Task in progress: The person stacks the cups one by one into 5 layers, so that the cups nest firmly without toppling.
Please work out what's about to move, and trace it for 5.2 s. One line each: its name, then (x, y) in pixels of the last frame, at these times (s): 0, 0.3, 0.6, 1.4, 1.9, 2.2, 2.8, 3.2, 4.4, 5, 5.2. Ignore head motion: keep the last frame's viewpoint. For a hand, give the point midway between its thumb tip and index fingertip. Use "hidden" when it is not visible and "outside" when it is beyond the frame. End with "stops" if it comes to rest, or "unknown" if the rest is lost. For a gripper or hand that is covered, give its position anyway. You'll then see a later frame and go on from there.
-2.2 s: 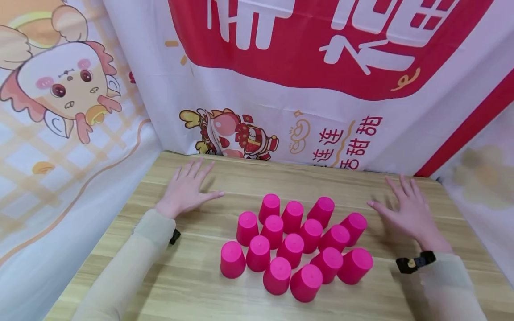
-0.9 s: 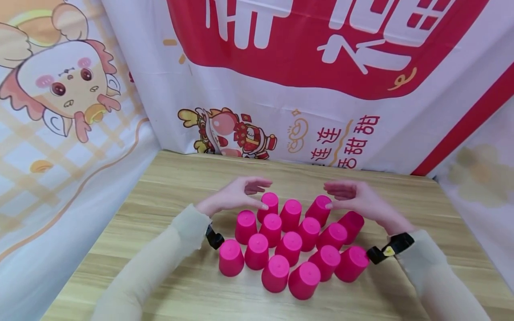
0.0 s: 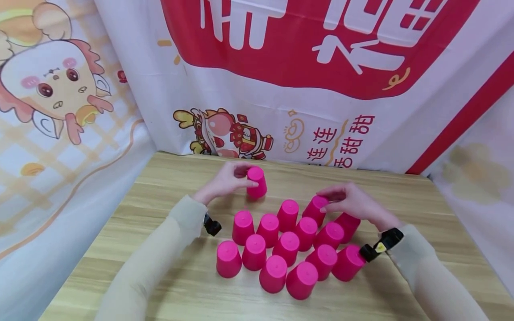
pink plastic cup: (256, 182) (248, 171) stops
pink plastic cup: (316, 210) (315, 210) (316, 210) (318, 196) (306, 170) (297, 162) (277, 161) (268, 170) (262, 172) stops
left hand: (255, 175) (245, 163) (242, 162) (241, 161) (242, 160) (237, 156) (232, 179) (239, 213) (242, 221) stops
right hand: (315, 201) (315, 201) (315, 202) (319, 189) (307, 163) (299, 154) (277, 153) (265, 161) (260, 162) (286, 146) (302, 149)

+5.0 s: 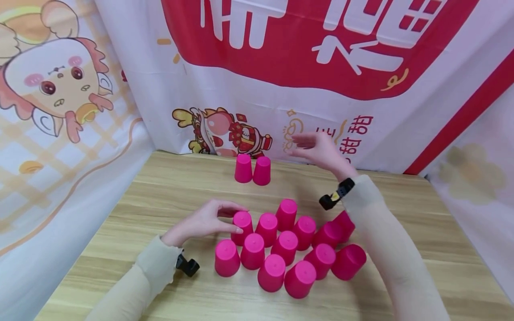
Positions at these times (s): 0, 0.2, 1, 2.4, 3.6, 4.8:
pink plastic cup: (242, 227) (242, 226) (247, 211) (276, 162) (283, 167) (282, 173)
left hand: (242, 219) (242, 218) (244, 201) (273, 155) (281, 158) (281, 156)
right hand: (285, 145) (301, 148) (337, 194) (347, 215) stops

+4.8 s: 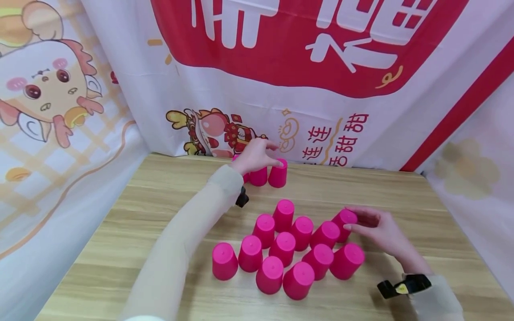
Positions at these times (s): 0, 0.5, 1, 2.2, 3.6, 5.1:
pink plastic cup: (344, 223) (344, 224) (345, 224) (306, 164) (297, 175) (297, 175)
pink plastic cup: (284, 215) (284, 215) (284, 215) (284, 215) (284, 215) (313, 192)
left hand: (277, 156) (265, 174) (260, 202) (264, 222) stops
right hand: (342, 216) (342, 216) (344, 214) (306, 158) (287, 178) (312, 184)

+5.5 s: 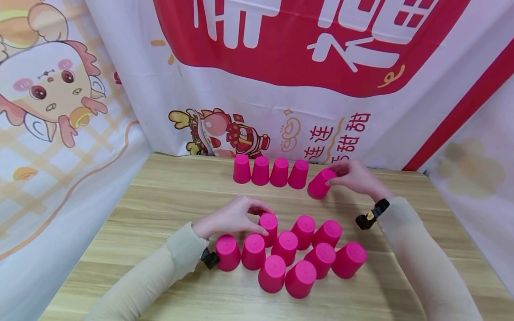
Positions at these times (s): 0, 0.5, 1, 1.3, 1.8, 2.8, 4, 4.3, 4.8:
pink plastic cup: (268, 228) (266, 225) (262, 222) (262, 221) (257, 193) (252, 147) stops
pink plastic cup: (327, 234) (327, 234) (327, 234) (327, 234) (327, 234) (328, 234) (335, 209) (332, 194) (329, 173)
left hand: (267, 222) (265, 217) (262, 214) (262, 213) (254, 184) (250, 137) (233, 142) (231, 168) (234, 207)
right hand: (321, 176) (319, 169) (315, 168) (315, 167) (330, 166) (326, 229) (336, 201) (333, 185) (328, 164)

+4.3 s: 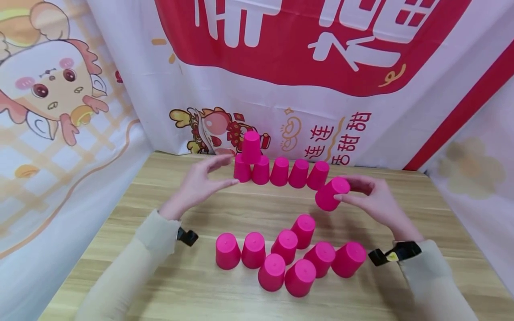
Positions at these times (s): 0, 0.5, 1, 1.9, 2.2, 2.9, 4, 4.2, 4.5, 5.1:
pink plastic cup: (332, 193) (329, 172) (321, 155) (315, 153) stops
pink plastic cup: (227, 251) (227, 251) (227, 251) (228, 251) (228, 247) (229, 206) (269, 133) (273, 129) (274, 136) (274, 147)
left hand: (231, 167) (234, 206) (231, 232) (229, 243) (228, 239) (227, 199) (265, 126) (269, 121) (272, 127) (273, 139)
right hand: (333, 184) (328, 164) (320, 147) (314, 144) (317, 147) (335, 175) (343, 236) (343, 245) (343, 251) (349, 248)

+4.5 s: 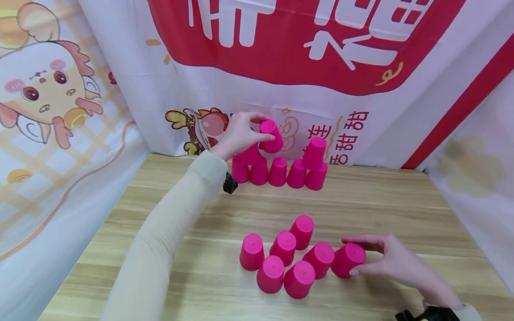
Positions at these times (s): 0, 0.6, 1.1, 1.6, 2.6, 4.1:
pink plastic cup: (271, 136) (271, 148) stops
pink plastic cup: (348, 259) (348, 258) (348, 256) (343, 227) (324, 161) (292, 143)
left hand: (268, 128) (269, 140) (269, 140) (269, 139) (249, 182) (253, 239)
right hand: (342, 252) (347, 249) (348, 246) (346, 217) (333, 155) (293, 133)

